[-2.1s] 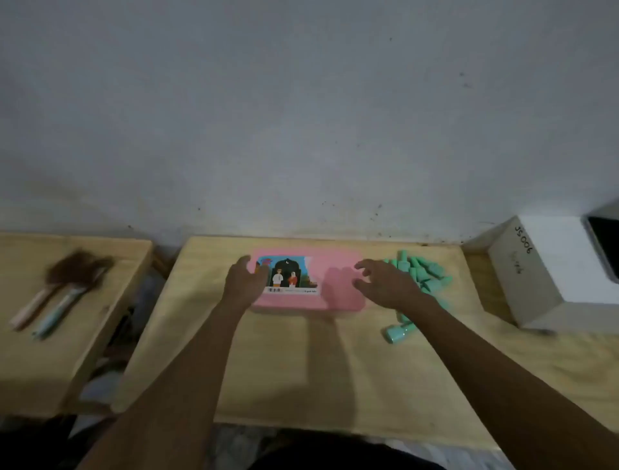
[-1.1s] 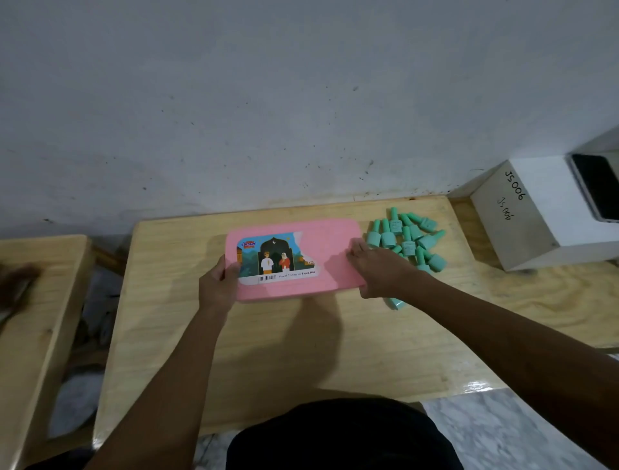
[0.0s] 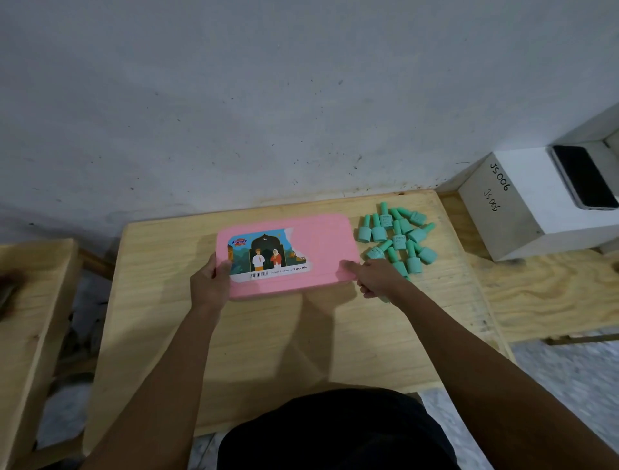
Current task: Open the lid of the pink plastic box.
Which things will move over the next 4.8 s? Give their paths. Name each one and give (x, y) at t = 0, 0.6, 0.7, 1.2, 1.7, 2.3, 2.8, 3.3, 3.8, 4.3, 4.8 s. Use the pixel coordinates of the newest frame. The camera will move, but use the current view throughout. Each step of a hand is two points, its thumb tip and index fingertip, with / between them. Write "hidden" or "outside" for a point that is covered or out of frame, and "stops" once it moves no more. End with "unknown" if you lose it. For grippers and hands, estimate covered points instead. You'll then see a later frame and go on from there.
pink plastic lid: (287, 255) (287, 254) (288, 252) (288, 250) (290, 251) (292, 249) (296, 242) (294, 245) (286, 231) (154, 238) (187, 305)
translucent plastic box: hidden (291, 288) (291, 288) (292, 286) (294, 287) (296, 288) (304, 284) (332, 279) (302, 267) (288, 259) (289, 259)
left hand: (228, 261)/(228, 251) (228, 262)/(227, 253) (227, 262)/(231, 254) (229, 261)/(228, 251) (231, 261)/(235, 253) (230, 260)/(235, 252) (291, 256)/(248, 221) (328, 277)/(323, 234) (309, 247)/(305, 220) (113, 218)/(100, 212) (163, 266)/(141, 254)
right hand: (343, 260)/(352, 277) (344, 254)/(360, 270) (343, 251)/(358, 268) (345, 250)/(363, 266) (333, 212)/(342, 217) (330, 213)/(345, 218) (354, 199)/(341, 210) (361, 222)/(344, 207) (356, 250)/(353, 228) (355, 249)/(352, 233) (357, 248)/(351, 235)

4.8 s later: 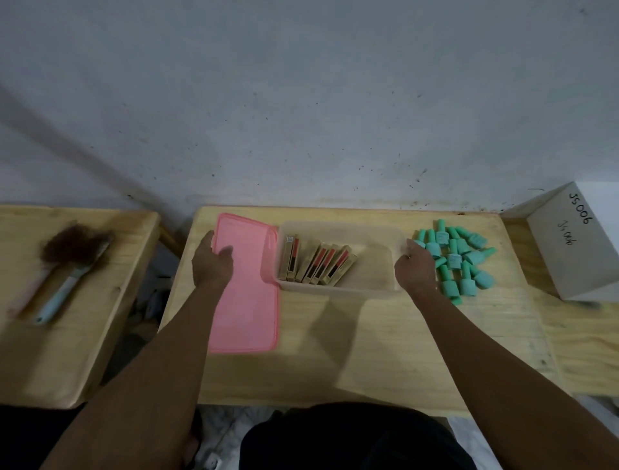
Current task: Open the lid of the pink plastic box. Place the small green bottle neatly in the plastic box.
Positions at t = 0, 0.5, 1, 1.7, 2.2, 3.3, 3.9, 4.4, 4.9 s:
small green bottle: (450, 286) (450, 286) (450, 286) (450, 286) (450, 286) (455, 276) (456, 267) (417, 250) (372, 245)
small green bottle: (467, 285) (467, 285) (467, 285) (467, 285) (467, 285) (494, 279) (492, 272) (471, 258) (404, 241)
left hand: (230, 245)/(213, 232) (274, 287)/(246, 265) (266, 275)/(240, 257) (276, 254)/(282, 269) (447, 289)/(445, 283) (462, 284)/(456, 282) (452, 257)/(469, 263) (425, 242)/(412, 239) (377, 243)/(369, 244)
right hand: (409, 259)/(404, 245) (407, 256)/(410, 241) (408, 254)/(410, 239) (407, 253)/(409, 243) (497, 288)/(490, 283) (490, 286)/(491, 282) (489, 269)/(482, 264) (472, 246)/(464, 251) (406, 236)/(407, 232)

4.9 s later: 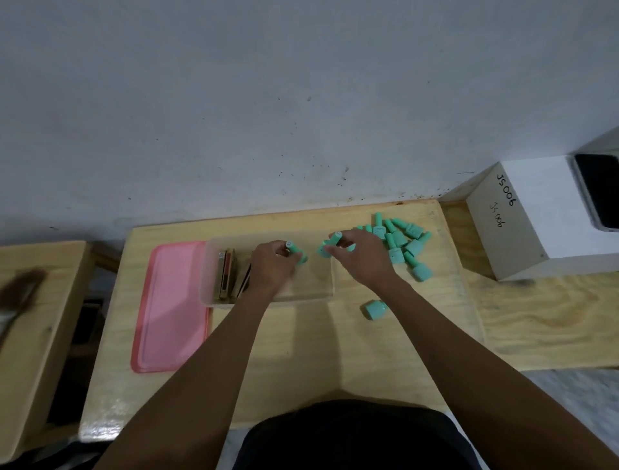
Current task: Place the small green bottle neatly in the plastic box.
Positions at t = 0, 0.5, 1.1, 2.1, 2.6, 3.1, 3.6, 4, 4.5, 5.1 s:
small green bottle: (298, 254) (305, 250) (305, 244) stops
small green bottle: (375, 309) (375, 309) (375, 309) (375, 309) (375, 309) (375, 309) (386, 304) (386, 287) (364, 271) (311, 261)
small green bottle: (420, 270) (420, 270) (420, 270) (420, 270) (420, 270) (420, 270) (420, 267) (423, 269) (401, 266) (342, 262)
left hand: (302, 252)/(295, 253) (303, 253)/(306, 247) (305, 250)/(304, 239) (304, 250)/(305, 239) (310, 246)/(304, 240) (363, 264)/(357, 256) (393, 310)/(386, 296) (390, 292)/(385, 288) (362, 261)/(364, 256) (309, 255)/(310, 247)
right hand: (327, 244)/(330, 237) (324, 241)/(325, 237) (323, 244)/(327, 238) (325, 243)/(327, 238) (325, 240)/(331, 228) (411, 271)/(409, 265) (415, 275)/(423, 262) (417, 276)/(419, 271) (399, 261)/(395, 258) (342, 260)/(344, 253)

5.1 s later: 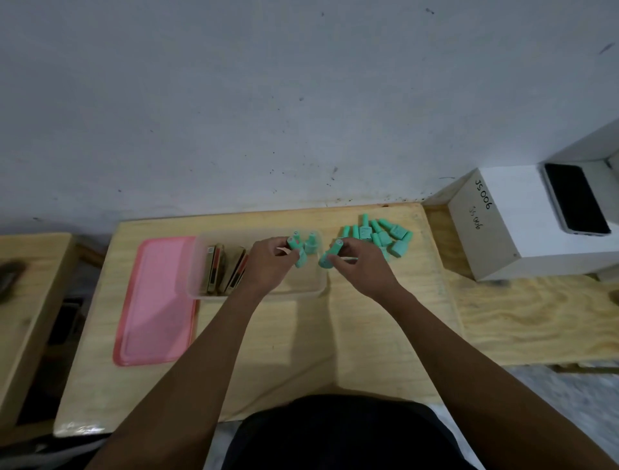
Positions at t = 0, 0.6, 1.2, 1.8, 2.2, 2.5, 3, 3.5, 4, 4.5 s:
small green bottle: (329, 257) (311, 249) stops
left hand: (297, 249)/(299, 242) (296, 258)/(298, 252) (293, 260)/(298, 249) (289, 256)/(294, 243) (299, 245)/(298, 240) (298, 245)/(295, 240) (298, 246)/(295, 240) (300, 247)/(294, 238) (356, 238)/(352, 231) (355, 264)/(352, 257)
right hand: (329, 255)/(331, 249) (311, 253)/(313, 246) (311, 252)/(316, 243) (312, 248)/(315, 240) (312, 247)/(316, 243) (311, 246)/(315, 240) (310, 245)/(315, 239) (312, 244)/(316, 232) (396, 254)/(396, 253) (371, 239)/(381, 248)

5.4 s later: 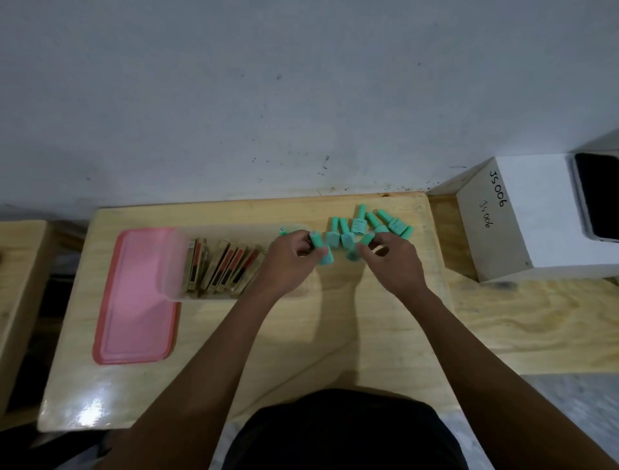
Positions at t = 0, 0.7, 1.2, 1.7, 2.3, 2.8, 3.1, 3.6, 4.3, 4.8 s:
small green bottle: (323, 252) (281, 255) stops
small green bottle: (359, 249) (299, 255) stops
small green bottle: (379, 227) (379, 227) (379, 227) (379, 227) (379, 227) (379, 227) (379, 227) (379, 227) (382, 237) (383, 245)
small green bottle: (406, 234) (406, 234) (406, 234) (406, 234) (406, 234) (406, 234) (406, 234) (406, 234) (393, 246) (411, 247)
left hand: (325, 246)/(321, 243) (278, 264)/(282, 268) (281, 262)/(286, 262) (287, 263)/(277, 251) (282, 261)/(285, 254) (281, 261)/(282, 251) (279, 258)/(280, 248) (315, 235)/(313, 220) (385, 216)/(376, 221) (380, 233)/(372, 225)
right hand: (356, 243)/(364, 243) (297, 254)/(304, 253) (299, 255)/(305, 246) (300, 255)/(306, 246) (300, 252)/(305, 245) (300, 251)/(305, 244) (301, 251)/(305, 243) (375, 247)/(377, 244) (397, 229)/(403, 236) (423, 235)/(418, 245)

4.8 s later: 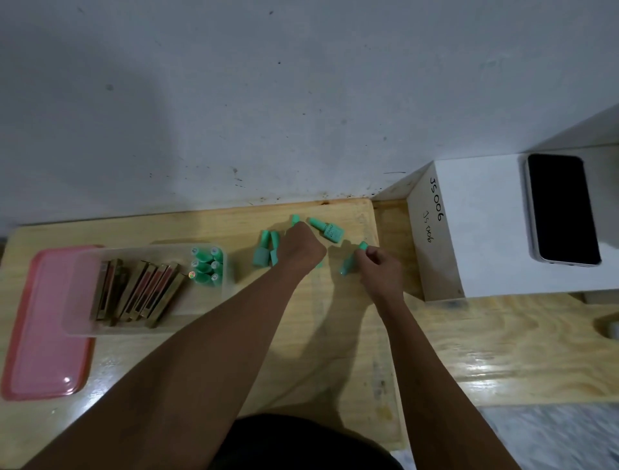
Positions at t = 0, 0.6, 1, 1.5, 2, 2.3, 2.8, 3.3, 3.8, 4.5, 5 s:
small green bottle: (319, 261) (279, 272) (202, 282) (176, 295) (196, 294) (195, 290) (199, 289) (204, 287) (207, 285) (198, 288) (198, 288)
small green bottle: (350, 262) (309, 264) (231, 286) (207, 286) (212, 290) (210, 291) (211, 293) (212, 293) (210, 292) (215, 291) (215, 291)
left hand: (314, 248)/(308, 238) (275, 261)/(272, 253) (184, 271)/(191, 268) (165, 292)/(173, 278) (188, 301)/(200, 287) (188, 297)/(196, 281) (195, 296)/(199, 279) (196, 298)/(202, 280) (196, 299)/(199, 288) (191, 295)/(188, 286) (298, 243)/(288, 232)
right hand: (358, 251)/(354, 262) (322, 251)/(311, 251) (238, 265)/(226, 271) (203, 279)/(210, 266) (214, 291)/(214, 282) (214, 292)/(215, 287) (215, 294)/(222, 284) (213, 290)/(222, 280) (212, 292)/(221, 281) (291, 281)/(300, 271) (335, 233)/(343, 221)

